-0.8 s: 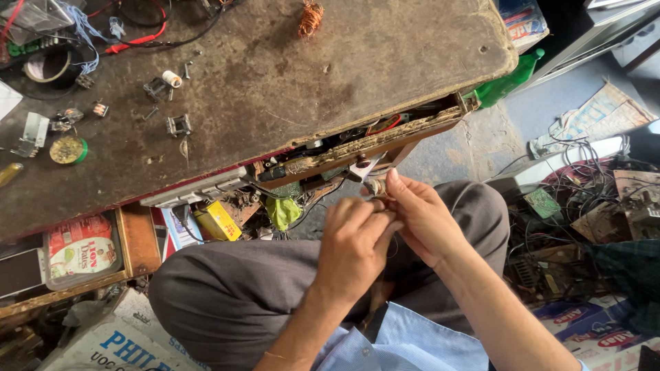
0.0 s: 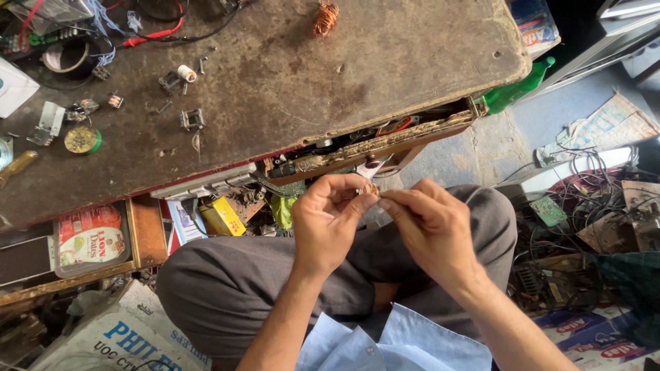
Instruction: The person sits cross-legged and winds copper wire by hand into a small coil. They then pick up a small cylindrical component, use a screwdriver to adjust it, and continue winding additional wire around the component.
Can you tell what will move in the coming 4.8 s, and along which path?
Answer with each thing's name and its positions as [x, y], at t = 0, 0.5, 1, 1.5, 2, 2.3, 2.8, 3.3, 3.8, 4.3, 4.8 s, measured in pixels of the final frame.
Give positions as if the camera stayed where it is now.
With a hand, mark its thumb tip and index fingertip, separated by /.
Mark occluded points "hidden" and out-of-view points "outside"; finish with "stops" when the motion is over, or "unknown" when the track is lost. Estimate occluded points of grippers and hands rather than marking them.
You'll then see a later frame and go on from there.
small wire-wound bobbin: [369, 190] [360, 190] [351, 191] [341, 192] [341, 185] [357, 204] [331, 188] [333, 179] [398, 155] [479, 124] [585, 84]
thin copper wire strand: [379, 196] [386, 195] [387, 188] [385, 170] [397, 154] [397, 159] hidden hidden hidden hidden outside
worn wooden drawer with knob: [373, 148] [373, 148] [373, 148] [373, 148] [373, 148] [373, 148] [373, 148] [365, 135] [351, 137] stops
left hand: [372, 194]/[363, 180] [372, 193]/[369, 186] [367, 191]/[366, 172] [343, 189]/[346, 156] [345, 196]/[336, 136] [363, 182]/[360, 160] [332, 179]/[329, 171] [332, 167]/[329, 162] [370, 160]/[361, 138] [462, 102]/[456, 66] [556, 72]/[548, 55]
right hand: [387, 204]/[390, 192] [398, 197]/[400, 189] [405, 185]/[409, 177] [413, 157]/[417, 150] [431, 134]/[434, 128] [416, 142]/[418, 137] [397, 158]/[401, 155] [396, 134]/[400, 137] [448, 109]/[451, 112] outside outside

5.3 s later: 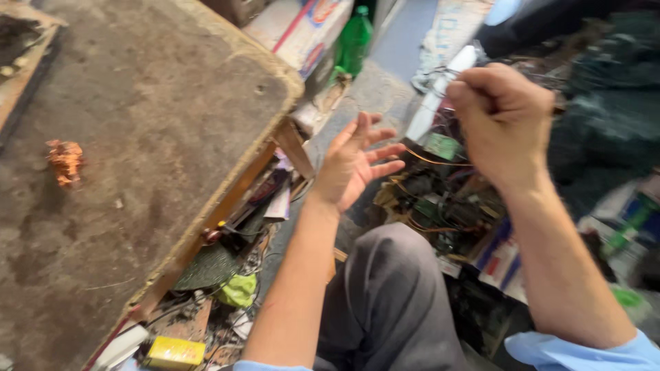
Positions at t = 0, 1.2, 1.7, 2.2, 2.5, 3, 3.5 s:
thin copper wire strand: [433, 161] hidden [433, 146] hidden hidden hidden [276, 223]
left hand: [359, 123]/[379, 123] [262, 231]/[264, 199] [65, 295]/[53, 266] [283, 242]/[255, 210] [263, 238]/[242, 212] [274, 236]/[263, 221] [270, 236]/[258, 223]
right hand: [454, 82]/[455, 87] [436, 91]/[439, 85] [492, 95]/[491, 91] [289, 250]/[272, 209] [288, 236]/[283, 230] [280, 236]/[281, 233] [287, 229]/[285, 227]

